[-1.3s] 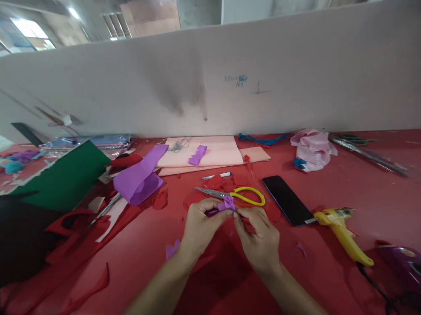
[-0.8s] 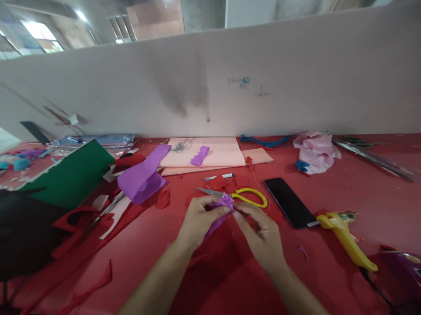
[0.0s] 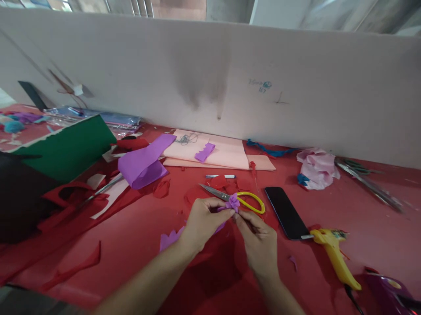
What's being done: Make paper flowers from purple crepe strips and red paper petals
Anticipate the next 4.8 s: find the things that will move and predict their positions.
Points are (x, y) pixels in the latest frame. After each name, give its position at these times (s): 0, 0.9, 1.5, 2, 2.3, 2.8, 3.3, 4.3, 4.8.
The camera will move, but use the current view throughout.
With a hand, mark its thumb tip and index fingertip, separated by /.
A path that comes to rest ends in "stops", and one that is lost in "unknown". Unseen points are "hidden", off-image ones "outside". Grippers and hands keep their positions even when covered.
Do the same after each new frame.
partly rolled purple crepe flower strip: (233, 204) (237, 204) (240, 208) (241, 207) (239, 207) (241, 224) (244, 223) (237, 210) (239, 202)
left hand: (236, 210)/(237, 211) (234, 211)/(237, 215) (234, 212)/(242, 211) (238, 214)/(239, 207) (235, 212)/(236, 210) (235, 204)/(239, 209) (241, 215)/(244, 207) (238, 204)/(243, 202) (239, 206)/(239, 206)
right hand: (235, 216)/(232, 211) (234, 215)/(232, 210) (235, 217)/(232, 209) (236, 216)/(234, 209) (234, 216)/(232, 209) (237, 215)/(235, 207) (236, 219)/(237, 212) (243, 211)/(238, 206) (241, 214)/(239, 211)

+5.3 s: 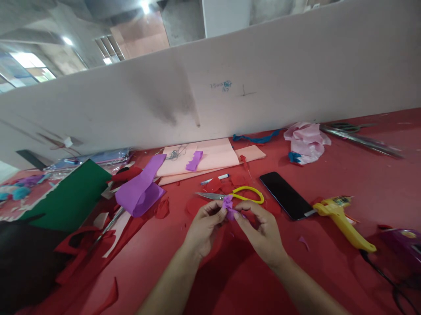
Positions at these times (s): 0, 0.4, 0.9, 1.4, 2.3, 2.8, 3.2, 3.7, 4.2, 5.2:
partly rolled purple crepe flower strip: (228, 206) (228, 211) (230, 211) (230, 213) (230, 207) (230, 204) (229, 204) (232, 207) (233, 208) (217, 198)
left hand: (231, 209)/(230, 209) (231, 211)/(230, 210) (233, 212)/(231, 210) (233, 213)/(229, 213) (229, 206)/(228, 203) (229, 208)/(228, 208) (228, 207)/(227, 206) (235, 214)/(233, 209) (227, 212)/(234, 210) (198, 191)/(200, 190)
right hand: (237, 212)/(234, 213) (235, 215)/(232, 211) (235, 216)/(234, 210) (238, 216)/(235, 209) (228, 217)/(227, 202) (231, 210)/(230, 205) (233, 210)/(233, 206) (235, 207)/(235, 204) (232, 211)/(229, 205) (236, 208)/(236, 195)

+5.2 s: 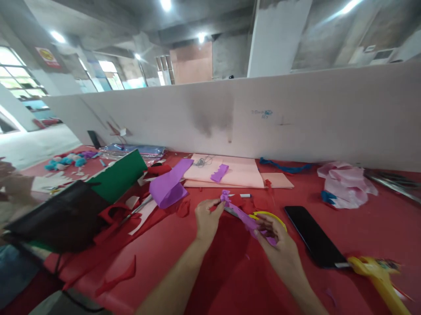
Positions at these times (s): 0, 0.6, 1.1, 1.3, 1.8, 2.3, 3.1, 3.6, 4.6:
partly rolled purple crepe flower strip: (239, 214) (245, 212) (251, 217) (250, 217) (253, 224) (249, 232) (253, 225) (248, 222) (246, 226)
left hand: (223, 202)/(224, 202) (243, 215)/(243, 217) (250, 224)/(248, 222) (253, 225)/(251, 221) (249, 221)/(252, 207) (250, 227)/(251, 225) (254, 228)/(246, 226) (253, 224)/(252, 221) (247, 216)/(246, 223)
right hand: (258, 229)/(259, 217) (249, 233)/(242, 221) (256, 232)/(254, 224) (252, 234)/(252, 226) (258, 233)/(257, 228) (258, 237)/(258, 229) (262, 229)/(262, 226) (255, 230)/(256, 225) (253, 230)/(252, 228)

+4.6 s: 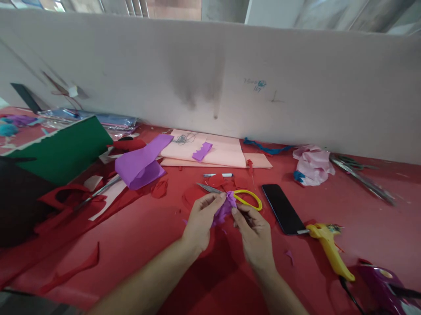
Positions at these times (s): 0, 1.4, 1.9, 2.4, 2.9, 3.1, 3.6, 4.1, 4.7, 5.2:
left hand: (228, 197)/(227, 203) (238, 208)/(234, 203) (236, 206)/(232, 201) (235, 207)/(230, 205) (233, 208)/(231, 205) (235, 209)/(232, 205) (235, 207)/(233, 204) (235, 207)/(234, 202) (233, 207)/(232, 203) (230, 211)/(227, 184)

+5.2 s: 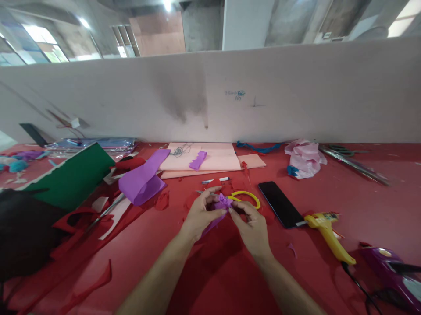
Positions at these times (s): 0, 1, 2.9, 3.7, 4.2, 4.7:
partly rolled purple crepe flower strip: (222, 205) (221, 207) (229, 169) (222, 175) (202, 288) outside
right hand: (231, 208)/(229, 203) (231, 210)/(229, 207) (230, 209)/(226, 209) (235, 166)/(239, 163) (221, 310)/(216, 290) outside

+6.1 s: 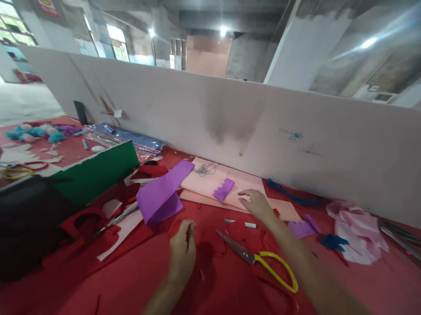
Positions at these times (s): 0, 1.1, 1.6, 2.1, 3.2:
scalloped purple crepe strip: (224, 190) (243, 227) outside outside outside
left hand: (192, 227)/(196, 233) (220, 260)/(213, 220) outside/(185, 303) outside/(145, 306) outside
right hand: (244, 199)/(240, 195) (259, 229)/(268, 231) outside outside outside

